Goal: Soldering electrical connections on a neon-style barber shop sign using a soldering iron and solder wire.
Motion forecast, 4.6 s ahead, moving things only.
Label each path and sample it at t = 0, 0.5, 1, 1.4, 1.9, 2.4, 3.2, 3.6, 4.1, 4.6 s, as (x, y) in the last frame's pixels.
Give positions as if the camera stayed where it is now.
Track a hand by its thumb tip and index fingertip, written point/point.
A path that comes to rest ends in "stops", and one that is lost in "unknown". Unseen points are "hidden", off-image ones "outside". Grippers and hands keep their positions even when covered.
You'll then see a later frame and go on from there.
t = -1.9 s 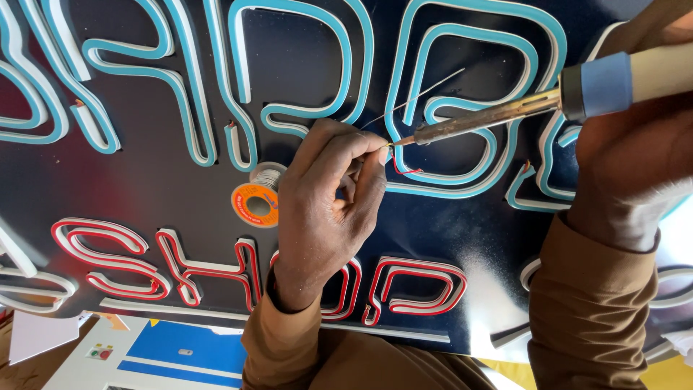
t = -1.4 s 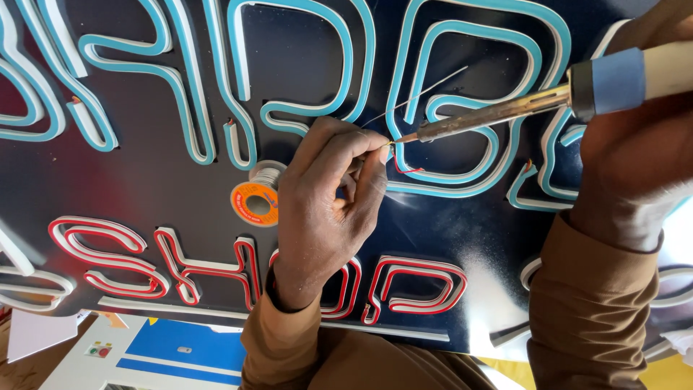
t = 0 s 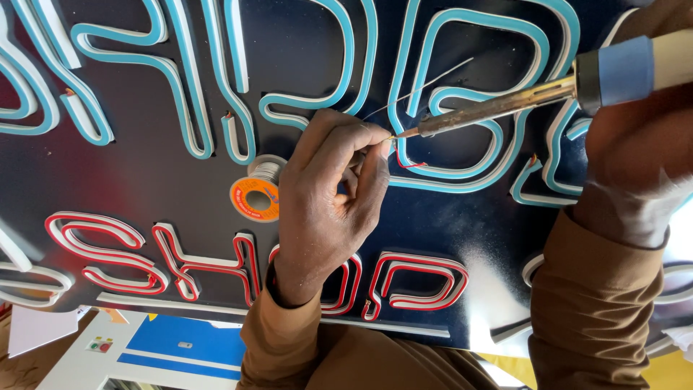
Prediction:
left hand: (380, 142)/(386, 146) (378, 143)/(386, 148) (376, 145)/(383, 153) (372, 149)/(380, 154) (376, 158)/(382, 161) (376, 160)/(382, 163) (378, 159)/(382, 157) stops
right hand: (683, 34)/(660, 95) outside/(661, 86) (664, 67)/(655, 76) outside outside unknown

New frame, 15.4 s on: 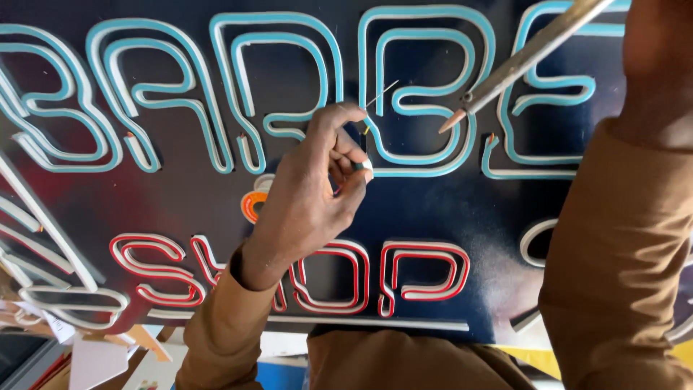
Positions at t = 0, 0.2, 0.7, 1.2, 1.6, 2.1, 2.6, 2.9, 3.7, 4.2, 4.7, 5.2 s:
left hand: (364, 171)/(363, 119) (357, 172)/(365, 103) (360, 174)/(354, 116) (361, 177)/(359, 172) (360, 175)/(367, 183) (363, 175)/(364, 168) (370, 172)/(364, 164) (370, 171)/(362, 163) (363, 175)/(359, 169) (366, 169)/(361, 167) (362, 182)/(372, 188) (376, 196)/(385, 194)

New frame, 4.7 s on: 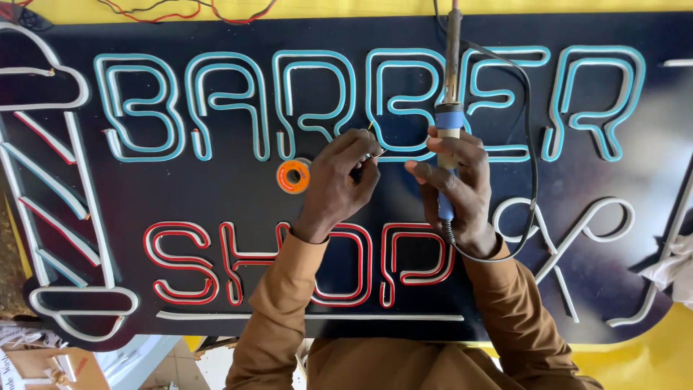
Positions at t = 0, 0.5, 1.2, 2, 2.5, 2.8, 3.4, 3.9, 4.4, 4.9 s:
orange spool of solder wire: (295, 175) (293, 171) stops
right hand: (423, 167)/(409, 162) (432, 170)/(420, 166) (584, 161)/(571, 142) (555, 159)/(541, 146) (547, 160)/(533, 148) stops

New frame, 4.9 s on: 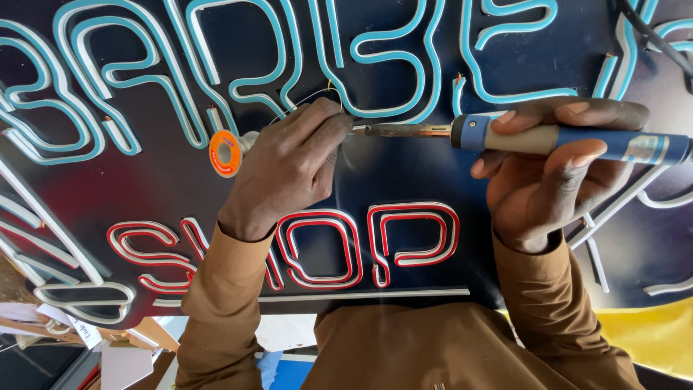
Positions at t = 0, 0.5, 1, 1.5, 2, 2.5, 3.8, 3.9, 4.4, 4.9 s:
left hand: (325, 132)/(348, 128) (329, 131)/(350, 127) (325, 134)/(351, 126) (328, 132)/(352, 128) (326, 130)/(350, 129) (329, 129)/(349, 130) stops

